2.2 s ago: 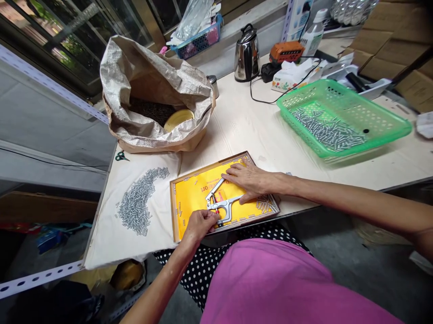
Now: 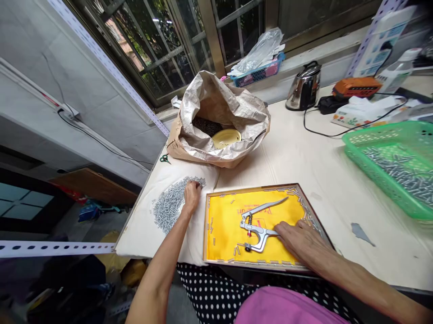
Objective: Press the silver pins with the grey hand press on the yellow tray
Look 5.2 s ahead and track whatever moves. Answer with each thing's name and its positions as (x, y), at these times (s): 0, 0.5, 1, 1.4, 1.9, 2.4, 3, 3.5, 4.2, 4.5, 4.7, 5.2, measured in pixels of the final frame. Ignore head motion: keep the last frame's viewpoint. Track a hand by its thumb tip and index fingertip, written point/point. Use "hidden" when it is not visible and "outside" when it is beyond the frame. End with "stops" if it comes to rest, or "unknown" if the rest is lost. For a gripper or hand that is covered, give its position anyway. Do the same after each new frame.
silver pin: hidden (211, 196) (248, 237) (247, 238) (249, 240) (248, 241) (248, 242) hidden hidden hidden hidden hidden
left hand: (200, 187)/(201, 186) (213, 198)/(213, 197) (253, 239)/(246, 242) (251, 239)/(247, 241) (257, 243)/(247, 247) (254, 244)/(247, 247) (254, 243)/(248, 246) (263, 239)/(260, 218) (264, 220)/(262, 213) (260, 219)/(255, 202) (215, 194)/(217, 192) (204, 186)/(205, 187)

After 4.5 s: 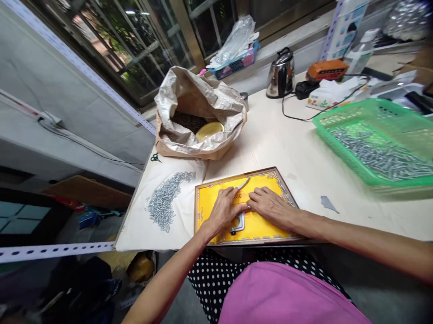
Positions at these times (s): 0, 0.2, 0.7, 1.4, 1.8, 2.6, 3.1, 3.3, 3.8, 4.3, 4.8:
grey metal hand press: (240, 212) (237, 210) (248, 212) (247, 202) (245, 203) (237, 200) (237, 201) (238, 204) (239, 204) (239, 204) (238, 198)
silver pin: hidden hidden hidden (209, 184) (233, 207) (230, 210) (230, 211) (230, 212) (230, 212) hidden hidden
left hand: (242, 203)/(238, 189) (202, 186)/(204, 183) (192, 180)/(195, 181) (209, 186)/(209, 186) (235, 206)/(232, 210) (233, 210)/(227, 215) (236, 211)/(227, 216) (237, 212)/(229, 217) (233, 211)/(228, 217) (241, 205)/(241, 188) (238, 201)/(236, 195)
right hand: (252, 205)/(250, 207) (256, 206)/(256, 213) (269, 212)/(266, 218) (269, 204)/(266, 208) (265, 202)/(262, 206) (254, 198)/(252, 201) (246, 188)/(245, 187) (242, 188)/(243, 182) (251, 206)/(247, 185) (246, 201)/(240, 189) (245, 196)/(245, 194)

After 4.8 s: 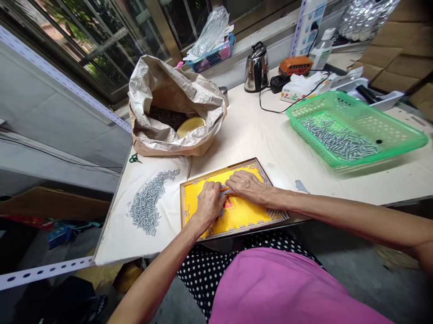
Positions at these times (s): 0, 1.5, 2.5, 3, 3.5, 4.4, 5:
grey metal hand press: (224, 192) (234, 197) (229, 196) (228, 197) stops
silver pin: hidden (175, 179) (222, 206) (221, 208) (222, 209) (223, 211) hidden
left hand: (224, 195)/(222, 189) (176, 182)/(179, 182) (223, 205)/(220, 213) (228, 208)/(220, 212) (228, 208)/(220, 213) (226, 212)/(220, 216) (224, 207)/(219, 204)
right hand: (230, 189)/(230, 187) (252, 195)/(253, 203) (248, 193)/(246, 199) (248, 193)/(244, 196) (241, 191)/(241, 190) (234, 183)/(235, 176) (240, 198)/(239, 185)

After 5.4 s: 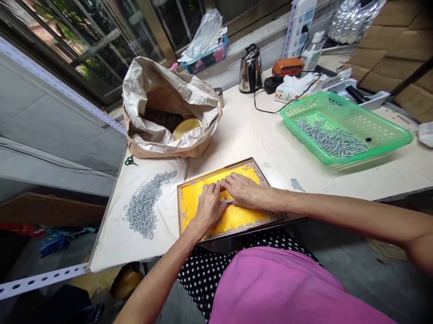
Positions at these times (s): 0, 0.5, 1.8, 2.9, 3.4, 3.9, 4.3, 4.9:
silver pin: hidden hidden hidden (161, 202) (156, 215) (175, 216) (210, 208) (209, 208)
left hand: (225, 200)/(223, 182) (222, 195)/(222, 191) (165, 185)/(169, 187) (163, 202)/(164, 201) (157, 214)/(158, 215) (174, 216)/(174, 213) (207, 209)/(207, 211) (211, 207)/(209, 210)
right hand: (229, 196)/(222, 187) (229, 192)/(228, 189) (235, 177)/(234, 180) (157, 201)/(165, 204) (161, 210)/(165, 215) (216, 201)/(221, 201) (233, 202)/(237, 203) (232, 200)/(232, 204)

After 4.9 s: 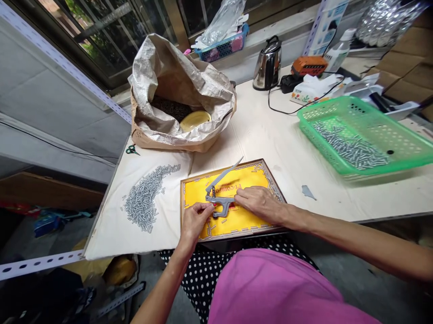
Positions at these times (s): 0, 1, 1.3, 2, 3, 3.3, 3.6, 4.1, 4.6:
left hand: (216, 206)/(213, 208) (221, 210)/(215, 214) (221, 210)/(215, 214) (221, 210)/(214, 215) (225, 203)/(223, 186) (221, 196)/(219, 194) (226, 198)/(225, 189) (223, 207)/(223, 207) (162, 191)/(164, 193)
right hand: (239, 201)/(238, 205) (231, 207)/(226, 187) (230, 206)/(223, 179) (231, 204)/(224, 181) (232, 194)/(227, 189) (229, 190)/(229, 192) (230, 199)/(231, 187) (237, 181)/(237, 184) (234, 184)/(240, 185)

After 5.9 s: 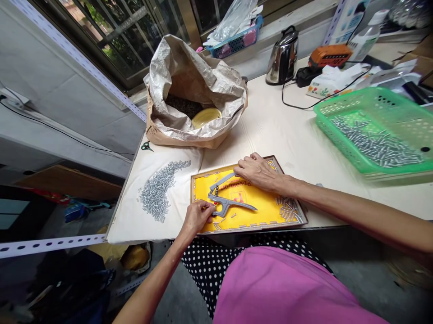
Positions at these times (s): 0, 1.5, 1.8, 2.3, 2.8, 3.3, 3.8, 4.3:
grey metal hand press: (224, 201) (222, 202) (224, 198) (227, 186) (226, 201) (227, 202) (225, 203) (223, 203)
silver pin: hidden hidden hidden hidden hidden hidden (207, 195) (215, 208)
left hand: (214, 207)/(214, 211) (222, 207)/(217, 190) (224, 197)/(227, 181) (226, 189)/(227, 182) (214, 195)/(218, 193) (173, 184)/(175, 185) (204, 195)/(206, 194) (214, 208)/(214, 210)
right hand: (238, 172)/(239, 174) (235, 200)/(222, 180) (230, 195)/(222, 178) (232, 189)/(234, 186) (240, 175)/(245, 180) (241, 176)/(246, 180) (240, 176)/(244, 180) (239, 176)/(242, 179)

